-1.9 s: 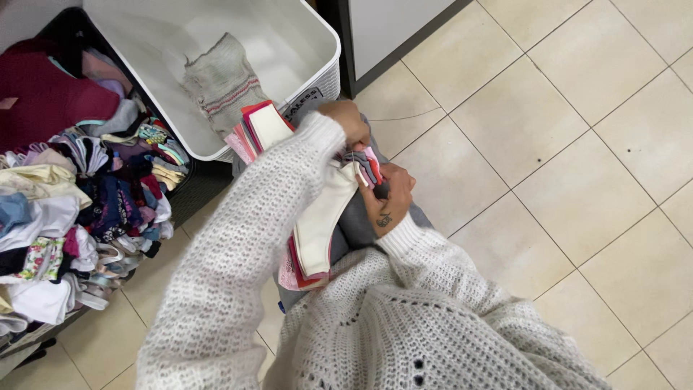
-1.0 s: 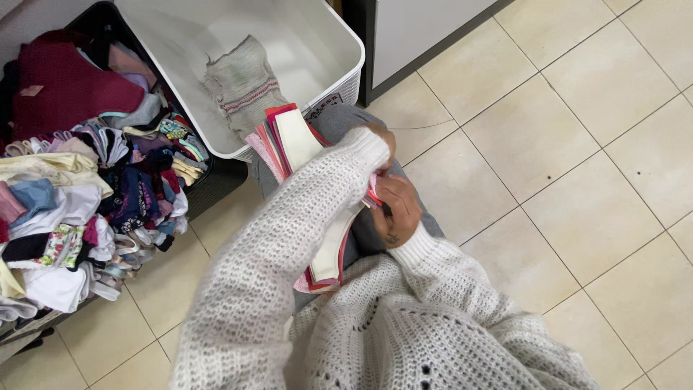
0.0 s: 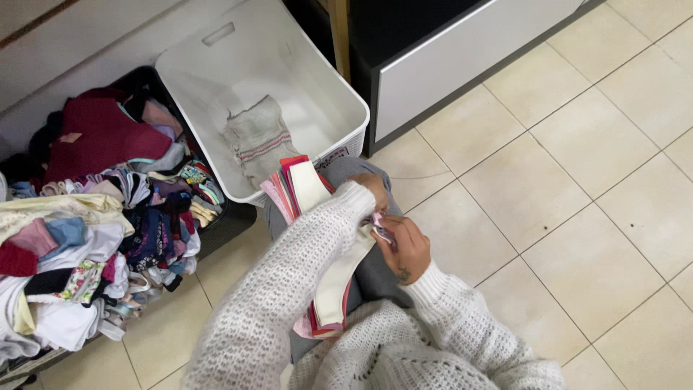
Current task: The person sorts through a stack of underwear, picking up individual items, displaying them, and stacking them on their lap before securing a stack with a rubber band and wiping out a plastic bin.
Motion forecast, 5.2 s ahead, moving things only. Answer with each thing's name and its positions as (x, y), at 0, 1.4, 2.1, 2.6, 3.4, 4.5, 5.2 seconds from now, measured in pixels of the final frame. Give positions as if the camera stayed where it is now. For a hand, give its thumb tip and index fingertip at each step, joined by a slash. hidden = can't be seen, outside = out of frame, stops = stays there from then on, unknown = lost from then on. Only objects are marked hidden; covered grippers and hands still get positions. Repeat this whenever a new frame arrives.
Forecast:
stack of underwear with cream pair on top: (355, 244) (325, 210) (319, 215) (320, 213) (324, 210) (338, 224) (330, 220)
left hand: (391, 207)/(377, 204) (383, 214)/(376, 195) (379, 239)/(372, 200) (379, 232)/(385, 201) (386, 235)/(377, 225) (385, 258)/(359, 187) (338, 235)/(335, 200)
right hand: (372, 235)/(379, 228) (391, 206)/(398, 203) (394, 208)/(400, 193) (386, 194)/(385, 207) (381, 193)/(382, 206) (398, 208)/(399, 199) (345, 177)/(350, 148)

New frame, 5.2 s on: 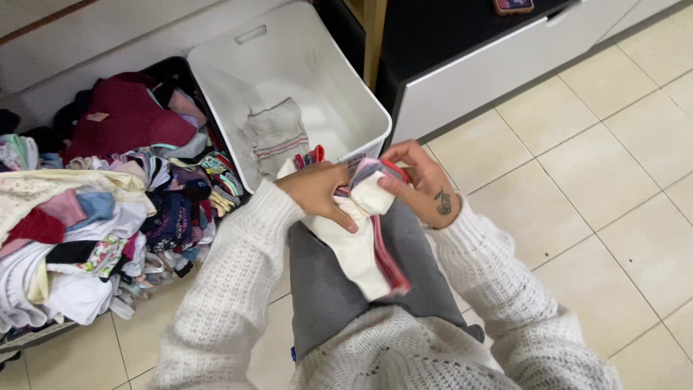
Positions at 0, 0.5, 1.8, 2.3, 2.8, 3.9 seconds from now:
stack of underwear with cream pair on top: (349, 225) (271, 231) (2, 197) (17, 216) stops
gray cleaning cloth with red stripes: (277, 136) (277, 136) (277, 136) (277, 136) (277, 144) (520, 166)
left hand: (360, 239)/(358, 205) (230, 223)/(234, 237) (5, 219)/outside (347, 204)/(372, 201) (375, 199)/(386, 201) (536, 168)/(528, 153)
right hand: (373, 184)/(379, 157) (331, 225)/(336, 200) (218, 115)/(214, 109) (297, 132)/(305, 130) (265, 111)/(274, 108) (542, 196)/(554, 192)

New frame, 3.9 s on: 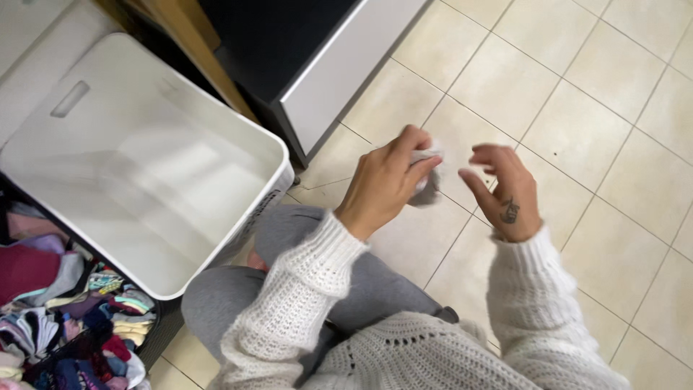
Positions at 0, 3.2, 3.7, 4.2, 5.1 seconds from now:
gray cleaning cloth with red stripes: (426, 173) (190, 191) (206, 216) (194, 217) (223, 222)
left hand: (441, 171)/(428, 156) (303, 295)/(268, 272) (313, 295)/(273, 264) (309, 291)/(269, 267) (308, 292)/(267, 272)
right hand: (459, 179)/(469, 168) (192, 254)/(185, 251) (230, 265)/(216, 280) (215, 267)/(217, 265) (227, 271)/(232, 269)

